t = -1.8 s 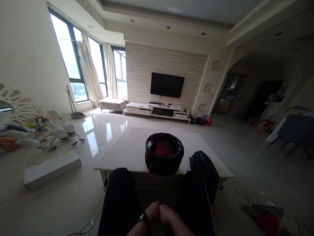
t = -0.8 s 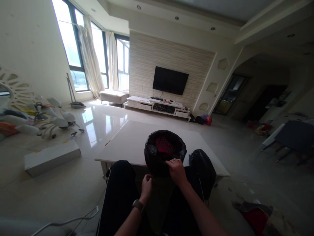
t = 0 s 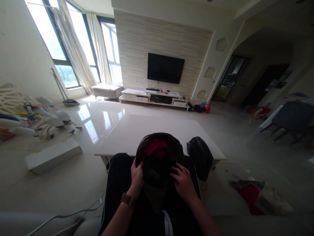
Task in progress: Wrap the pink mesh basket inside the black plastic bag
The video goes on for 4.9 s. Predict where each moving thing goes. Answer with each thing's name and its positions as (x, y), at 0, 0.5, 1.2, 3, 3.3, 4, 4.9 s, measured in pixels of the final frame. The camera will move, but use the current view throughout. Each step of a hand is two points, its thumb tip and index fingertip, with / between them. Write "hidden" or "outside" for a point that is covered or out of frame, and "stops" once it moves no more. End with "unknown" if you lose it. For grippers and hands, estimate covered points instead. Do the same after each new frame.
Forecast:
pink mesh basket: (158, 153) (158, 150) (168, 149) (162, 156) (158, 154) (166, 152) (163, 146)
black plastic bag: (159, 167) (159, 164) (169, 169) (167, 171) (164, 177) (180, 184) (171, 180)
left hand: (144, 160)/(142, 155) (143, 159)/(139, 154) (144, 165)/(146, 159) (146, 175)/(145, 159) (139, 177)/(140, 162) (147, 197)/(165, 189) (144, 188)/(150, 175)
right hand: (177, 180)/(168, 174) (169, 183)/(167, 175) (186, 177)/(187, 169) unknown

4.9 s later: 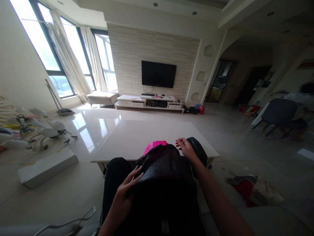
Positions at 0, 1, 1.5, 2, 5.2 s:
pink mesh basket: (156, 147) (160, 159) (151, 160) hidden (153, 166)
black plastic bag: (163, 177) (165, 173) (161, 172) (161, 181) (161, 183)
left hand: (138, 186)/(143, 174) (122, 177)/(122, 163) (124, 175)/(124, 175) (121, 173)/(123, 169) (137, 188)/(137, 169)
right hand: (177, 140)/(177, 144) (187, 176)/(186, 172) (189, 177)/(188, 172) (191, 176)/(189, 174) unknown

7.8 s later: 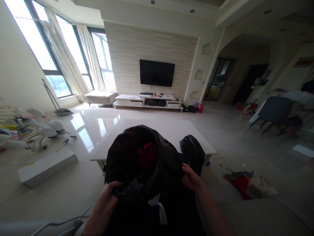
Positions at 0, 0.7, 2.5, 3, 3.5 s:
pink mesh basket: (148, 156) (168, 159) (150, 150) (157, 152) (158, 154)
black plastic bag: (145, 167) (144, 163) (151, 168) (162, 158) (164, 157)
left hand: (120, 192)/(120, 185) (121, 192)/(123, 184) (133, 179)/(123, 166) (129, 171)/(127, 164) (140, 176)/(138, 175)
right hand: (181, 165)/(177, 163) (171, 160)/(172, 163) (180, 158)/(180, 158) unknown

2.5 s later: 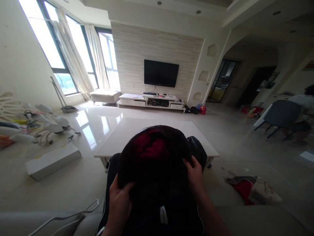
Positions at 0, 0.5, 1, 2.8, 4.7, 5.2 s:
pink mesh basket: (153, 149) (160, 151) (160, 153) (151, 156) (159, 158) (159, 159)
black plastic bag: (154, 167) (166, 157) (167, 157) (147, 164) (164, 173) (166, 174)
left hand: (136, 176)/(127, 163) (132, 168)/(131, 161) (143, 174)/(141, 173) (125, 181)/(124, 177) (147, 185)/(145, 175) (148, 187)/(147, 173)

